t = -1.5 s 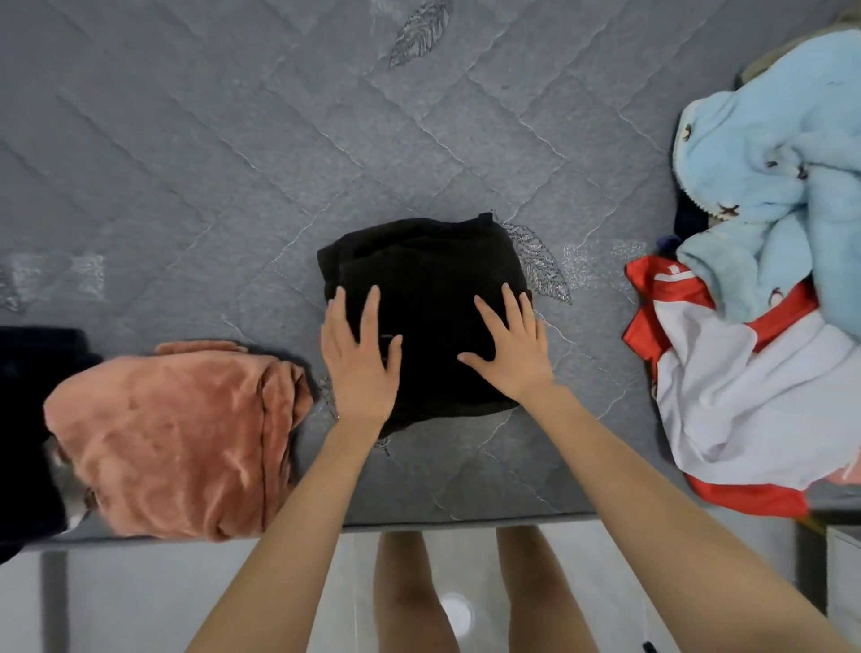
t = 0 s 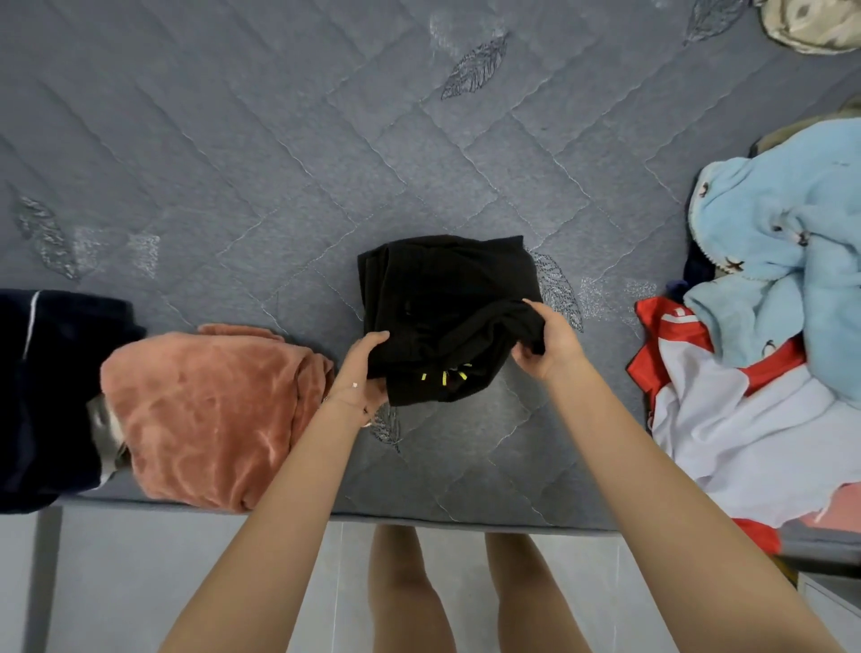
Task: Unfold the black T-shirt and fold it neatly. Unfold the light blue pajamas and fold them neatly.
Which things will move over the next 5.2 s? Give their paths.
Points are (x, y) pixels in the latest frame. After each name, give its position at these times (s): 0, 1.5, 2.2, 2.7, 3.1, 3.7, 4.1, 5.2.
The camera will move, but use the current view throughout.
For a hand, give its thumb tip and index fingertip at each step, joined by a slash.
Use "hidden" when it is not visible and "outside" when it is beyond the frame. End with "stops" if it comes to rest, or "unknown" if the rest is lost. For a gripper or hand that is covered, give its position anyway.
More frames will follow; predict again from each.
black T-shirt: (448, 312) (452, 278) (467, 328) (404, 369) (192, 407) outside outside outside
left hand: (393, 334)/(401, 335) (393, 245)/(342, 239) (412, 299)/(383, 284) (277, 383)/(244, 358) outside outside outside outside
right hand: (518, 304)/(523, 309) (496, 240)/(547, 226) (514, 302)/(498, 318) (489, 350)/(490, 362) (238, 425)/(291, 443) outside outside outside

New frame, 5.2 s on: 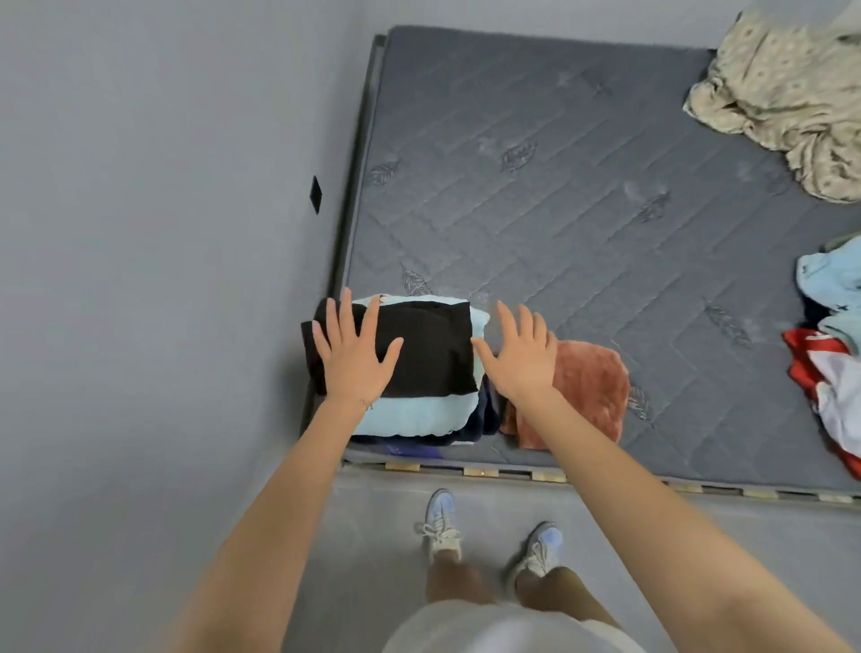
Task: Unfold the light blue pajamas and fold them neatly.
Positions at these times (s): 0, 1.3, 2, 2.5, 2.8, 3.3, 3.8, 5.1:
light blue fleece pajama top: (833, 285) (833, 285) (833, 285) (833, 285) (833, 285) (859, 306) outside (806, 248)
left hand: (396, 336)/(372, 297) outside outside outside outside outside outside outside
right hand: (477, 335)/(503, 301) outside outside outside outside outside outside outside

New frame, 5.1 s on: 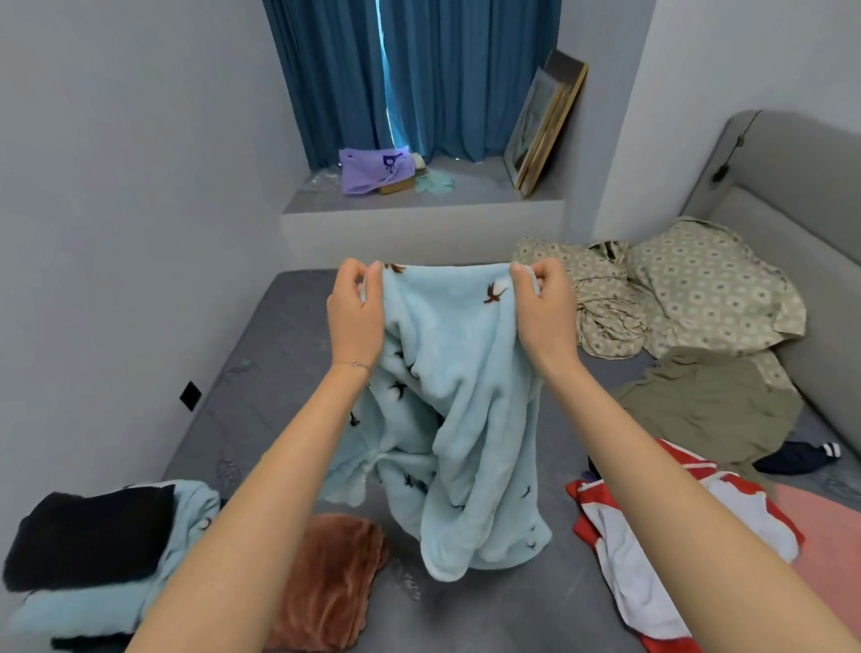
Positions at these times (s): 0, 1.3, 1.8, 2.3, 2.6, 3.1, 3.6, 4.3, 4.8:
light blue fleece pajama top: (451, 411) (475, 505) (485, 510) (466, 488) (464, 479) (469, 456) (474, 457) (479, 463) (483, 468)
left hand: (376, 265)/(371, 291) (406, 471)/(400, 466) (412, 490)/(413, 492) (416, 421)/(419, 420) (395, 423)/(391, 422) (411, 373)/(414, 379) (426, 369)/(428, 380) (407, 362)/(423, 367) (456, 393)/(453, 363)
right hand: (518, 266)/(527, 285) (454, 489)/(463, 460) (422, 525)/(433, 475) (433, 442)/(435, 452) (444, 404)/(446, 412) (479, 406)/(480, 378) (506, 368)/(498, 389) (518, 390)/(504, 382) (498, 375)/(490, 371)

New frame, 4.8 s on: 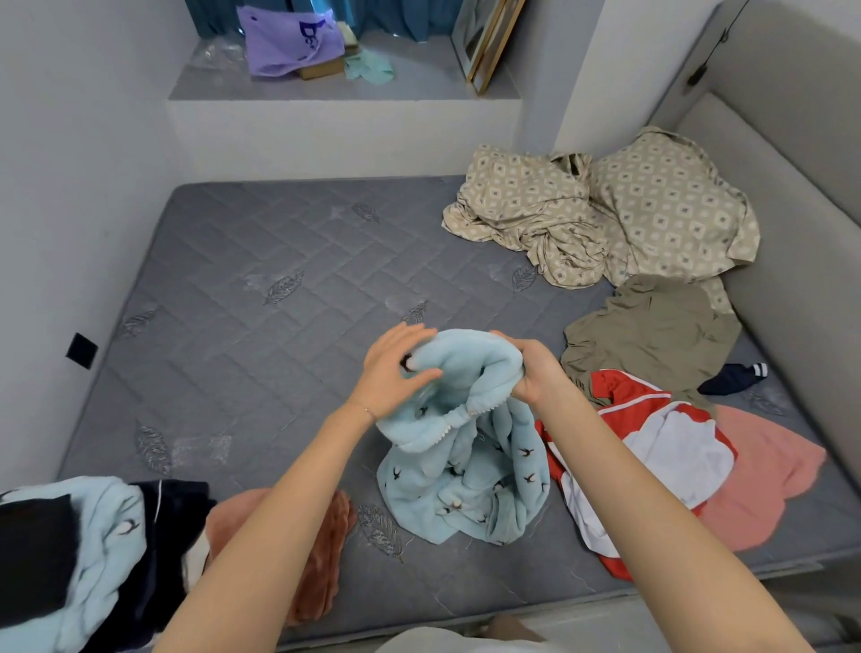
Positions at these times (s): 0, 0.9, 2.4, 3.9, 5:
light blue fleece pajama top: (464, 438) (452, 439) (463, 429) outside (448, 432)
left hand: (439, 368)/(431, 328) (433, 334)/(444, 338) (398, 349)/(388, 363) (585, 442)/(478, 495) (398, 340)/(398, 343)
right hand: (488, 342)/(479, 338) (456, 390)/(458, 356) (494, 334)/(497, 345) (783, 400)/(813, 378) (470, 336)/(478, 329)

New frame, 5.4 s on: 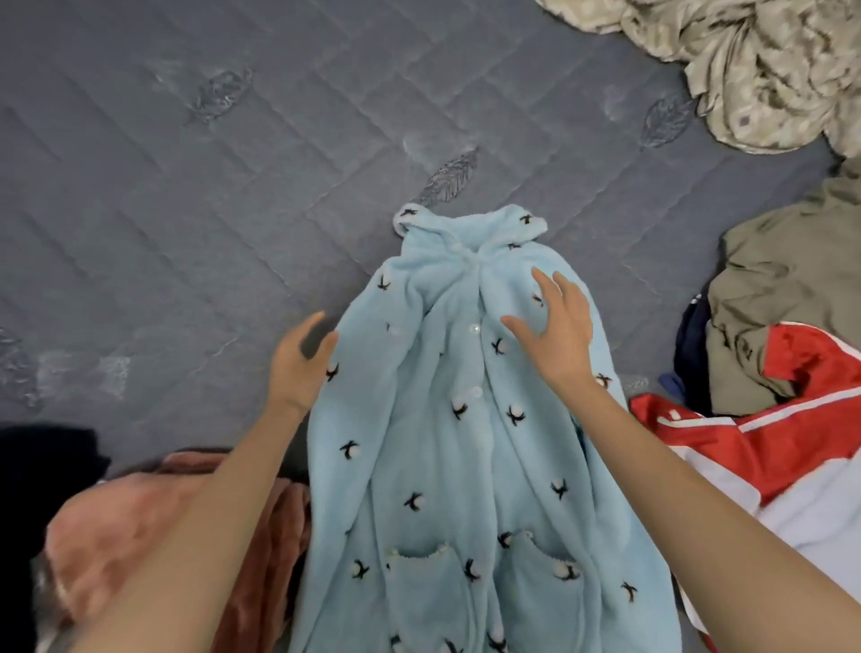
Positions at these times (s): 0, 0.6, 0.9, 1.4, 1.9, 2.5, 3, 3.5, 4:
light blue fleece pajama top: (474, 431) (456, 429) (428, 429) (426, 430) (409, 432) (396, 424) (353, 417) (343, 449) (325, 442)
left hand: (335, 336)/(324, 316) (319, 386)/(312, 403) (286, 360)/(285, 375) (305, 398)/(284, 411) (264, 372)/(270, 382) (256, 373)/(250, 388) (180, 323)/(189, 333) (109, 385)/(89, 409) (73, 351)/(22, 381)
right hand: (505, 314)/(538, 272) (354, 350)/(349, 311) (305, 342)/(307, 330) (294, 309)/(309, 314) (261, 336)/(282, 338) (245, 336)/(248, 319) (188, 317)/(225, 341) (180, 324)/(206, 325) (158, 313)/(182, 321)

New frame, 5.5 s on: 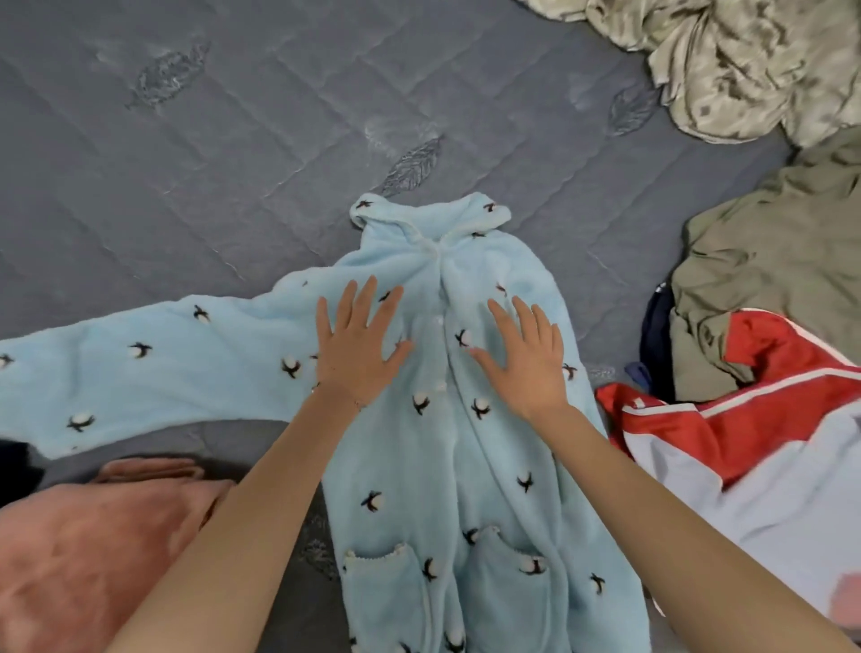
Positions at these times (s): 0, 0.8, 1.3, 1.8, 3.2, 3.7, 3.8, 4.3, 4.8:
light blue fleece pajama top: (451, 424) (449, 418) (468, 420) (470, 412) (525, 382) (531, 371) (541, 366) (552, 369) (510, 382)
left hand: (408, 336)/(393, 284) (513, 322)/(522, 293) (605, 326)/(612, 325) (632, 291)/(628, 301) (751, 337)/(755, 309) (751, 281)/(740, 286) (756, 279)/(747, 284) (795, 383)/(810, 330) (744, 365)/(747, 308)
right hand: (473, 345)/(494, 299) (579, 365)/(588, 372) (631, 357)/(618, 357) (598, 369)/(608, 376) (765, 315)/(750, 316) (730, 375)/(724, 380) (767, 371)/(773, 380) outside (822, 349)/(845, 329)

